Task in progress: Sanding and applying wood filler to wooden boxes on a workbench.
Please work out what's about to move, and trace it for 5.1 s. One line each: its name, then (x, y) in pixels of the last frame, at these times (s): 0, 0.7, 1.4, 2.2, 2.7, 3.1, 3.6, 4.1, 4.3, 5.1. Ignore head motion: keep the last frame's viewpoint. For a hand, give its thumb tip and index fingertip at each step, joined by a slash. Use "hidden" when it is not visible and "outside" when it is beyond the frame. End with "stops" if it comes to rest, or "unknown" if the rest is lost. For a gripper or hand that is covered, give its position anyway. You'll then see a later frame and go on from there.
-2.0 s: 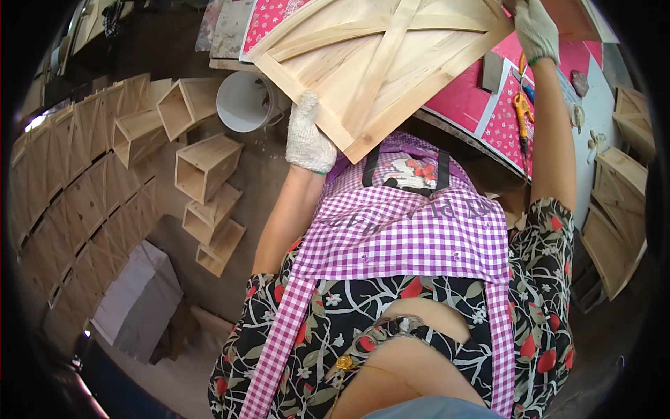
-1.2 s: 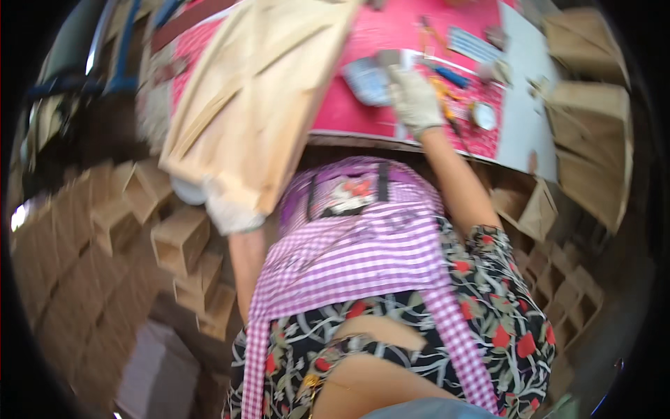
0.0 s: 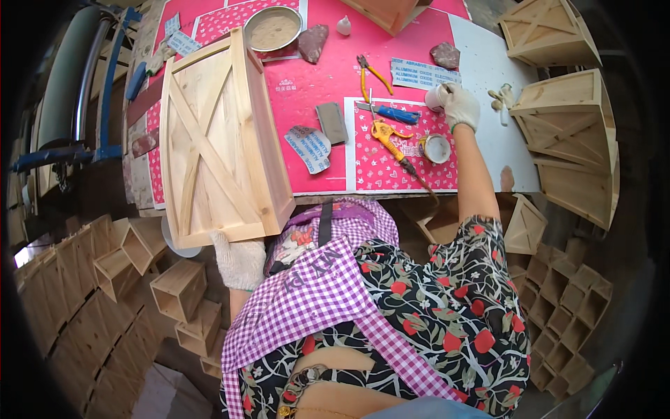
wooden box with X-brace trim: (225, 136) (226, 150) (229, 152) (221, 162) stops
small metal scraper blade: (446, 89) (320, 175) (300, 194) (246, 213) (247, 219) stops
left hand: (210, 232)/(226, 212) (235, 205)/(249, 192) (239, 196)/(251, 190) (209, 205)/(218, 204) stops
right hand: (447, 93)/(445, 91) (339, 186)/(325, 176) (323, 197)/(308, 188) (267, 214)/(246, 216) stops

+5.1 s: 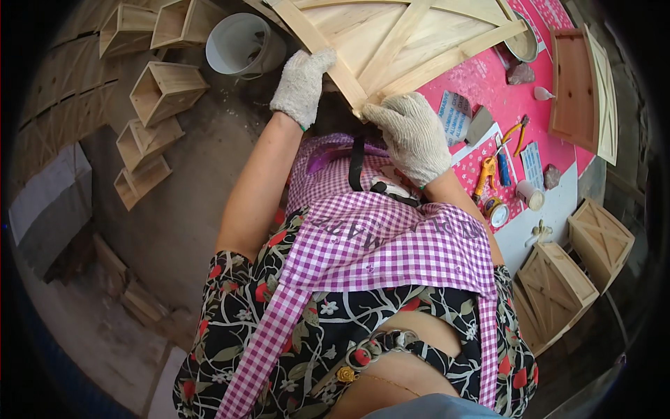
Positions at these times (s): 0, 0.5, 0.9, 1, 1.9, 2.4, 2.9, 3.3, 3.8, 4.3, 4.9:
wooden box with X-brace trim: (392, 42) (389, 43) (391, 42) (390, 43) (396, 40) (397, 33) (395, 22) (427, 39) (431, 46) (438, 54) (442, 53)
small metal scraper blade: (359, 113) (361, 114) (359, 110) (356, 123) (361, 124) (354, 113) (354, 80) (355, 50) (337, 59) (361, 62) (347, 58)
left hand: (327, 51)/(329, 55) (324, 50)/(328, 55) (327, 50)/(329, 52) (324, 50)/(327, 52) (327, 50)/(330, 53) (325, 48)/(331, 51) (321, 57)/(343, 57) (296, 53)/(332, 58) (315, 57)/(338, 54) (322, 60)/(344, 52) (320, 55)/(342, 45)
right hand: (383, 126)/(366, 111) (383, 128)/(367, 114) (383, 124)/(367, 105) (383, 133)/(364, 118) (386, 136)/(368, 120) (382, 123)/(363, 109) (394, 115)/(378, 93) (376, 70)/(359, 48) (362, 80)/(347, 63) (368, 67)/(371, 63) (369, 80)/(353, 55)

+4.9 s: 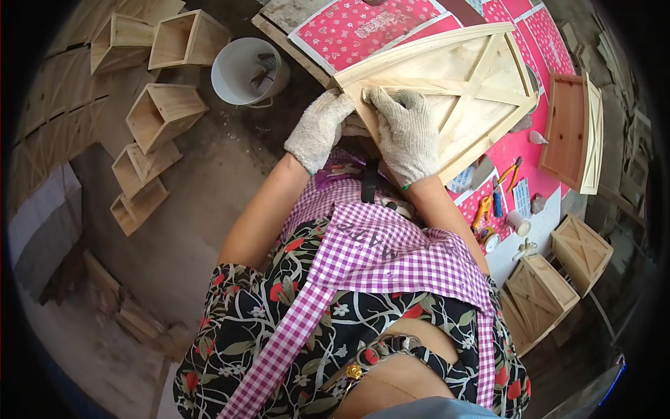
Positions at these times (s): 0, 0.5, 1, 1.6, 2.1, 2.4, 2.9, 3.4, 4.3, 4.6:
wooden box with X-brace trim: (440, 96) (443, 94) (447, 92) (448, 92) (452, 93) (455, 92) (459, 92) (460, 109) (418, 74) (418, 74)
curled sandpaper sheet with blue print: (462, 178) (462, 178) (462, 178) (462, 178) (462, 178) (462, 178) (462, 178) (462, 178) (462, 178) (515, 131)
small metal scraper blade: (366, 96) (374, 85) (371, 88) (370, 97) (377, 96) (379, 82) hidden hidden hidden hidden
left hand: (345, 92)/(361, 86) (353, 91)/(368, 84) (352, 89)/(366, 82) (356, 88)/(369, 82) (362, 93)/(373, 86) (361, 90)/(373, 83) (346, 103)/(350, 101) (363, 134)/(376, 96) (334, 130)/(318, 113) (369, 160)/(356, 131)
right hand: (383, 116)/(372, 95) (389, 102)/(381, 85) (386, 107)/(381, 86) (385, 114)/(377, 95) (396, 117)/(386, 100) (399, 102)/(394, 80) (399, 115)/(391, 97) (494, 160)/(494, 145) (468, 157)/(482, 151) (469, 137)/(469, 131)

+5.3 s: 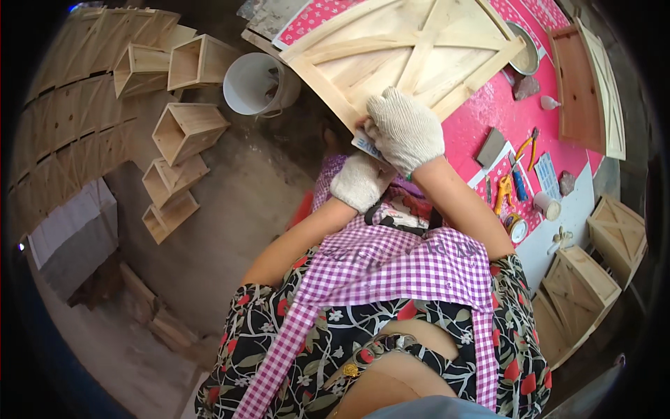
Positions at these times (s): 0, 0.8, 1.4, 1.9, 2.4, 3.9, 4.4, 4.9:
wooden box with X-brace trim: (403, 61) (403, 78) (403, 74) (403, 72) (402, 70) (355, 31) outside (569, 52)
curled sandpaper sheet with blue print: (366, 142) (357, 188) (349, 175) (339, 172) (303, 159) (158, 95) (499, 328) (528, 260)
left hand: (395, 169)/(387, 148) (402, 168)/(395, 152) (401, 177)/(394, 157) (402, 175)/(394, 147) (403, 178)/(396, 166) (375, 129)/(367, 110) (469, 84)/(442, 42) (495, 185)/(501, 168)
right hand: (374, 131)/(385, 124) (402, 156)/(412, 150) (392, 150)/(404, 145) (384, 149)/(398, 144) (386, 127)/(397, 124) (412, 37)/(420, 20) (484, 243)/(436, 200) (475, 242)/(460, 203)

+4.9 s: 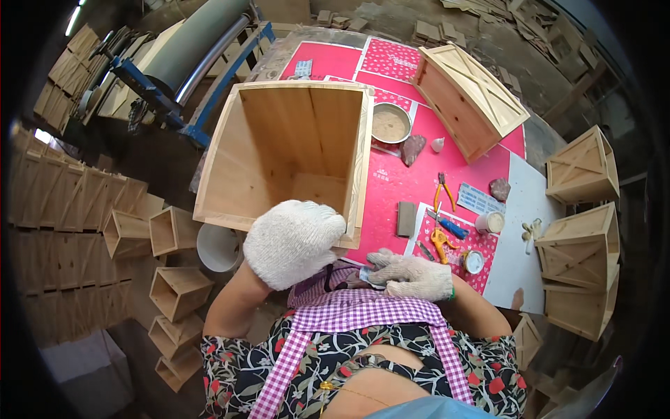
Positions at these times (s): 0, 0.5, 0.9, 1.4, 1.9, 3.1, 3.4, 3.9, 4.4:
wooden box with X-brace trim: (288, 162) (294, 167) (292, 165) (279, 164) (272, 172) (265, 167) (244, 171) (300, 160) (310, 166)
curled sandpaper sheet with blue print: (373, 277) (400, 229) (424, 181) (402, 151) (323, 66) (303, 50) (375, 69) (223, 199) (308, 225)
left hand: (338, 248)/(335, 236) (361, 273)/(345, 233) (361, 264)/(339, 228) (351, 255)/(341, 243) (359, 249)/(355, 239) (366, 255)/(348, 241) (351, 261)/(334, 241) (261, 217)/(247, 173) (267, 219)/(248, 182)
right hand: (383, 293)/(368, 274) (369, 270)/(359, 268) (407, 230)/(390, 204) (388, 182)/(353, 167) (335, 81)/(323, 74) (319, 98)/(294, 91) (400, 79)/(372, 57) (217, 239)/(198, 231) (319, 259)/(312, 238)

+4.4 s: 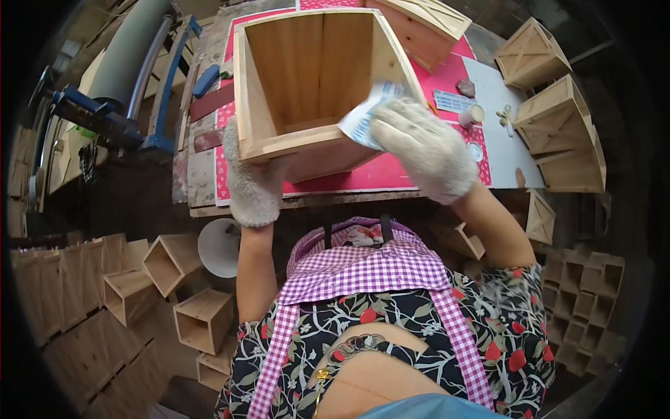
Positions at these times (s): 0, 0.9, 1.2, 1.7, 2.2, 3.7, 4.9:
wooden box with X-brace trim: (319, 92) (283, 102) (335, 96) stops
curled sandpaper sheet with blue print: (368, 117) (416, 155) (413, 167) (380, 156) (436, 107) hidden (460, 111)
small metal scraper blade: (431, 158) (431, 158) (431, 158) (413, 157) hidden (475, 124) (499, 143)
cream-colored filler jar lid: (476, 114) (476, 114) (476, 114) (476, 114) (476, 114) (460, 117) (484, 125)
left hand: (296, 156)/(259, 132) (314, 176)/(313, 172) (402, 142)/(399, 143) (378, 152)/(359, 135) (430, 109)/(436, 99) (465, 127)/(458, 103) (480, 129)/(480, 115)
right hand: (390, 147)/(380, 126) (425, 148)/(412, 137) (419, 146)/(410, 146) (420, 159)/(422, 164) (441, 156)/(439, 157) (484, 128)/(482, 129) (506, 145)/(501, 144)

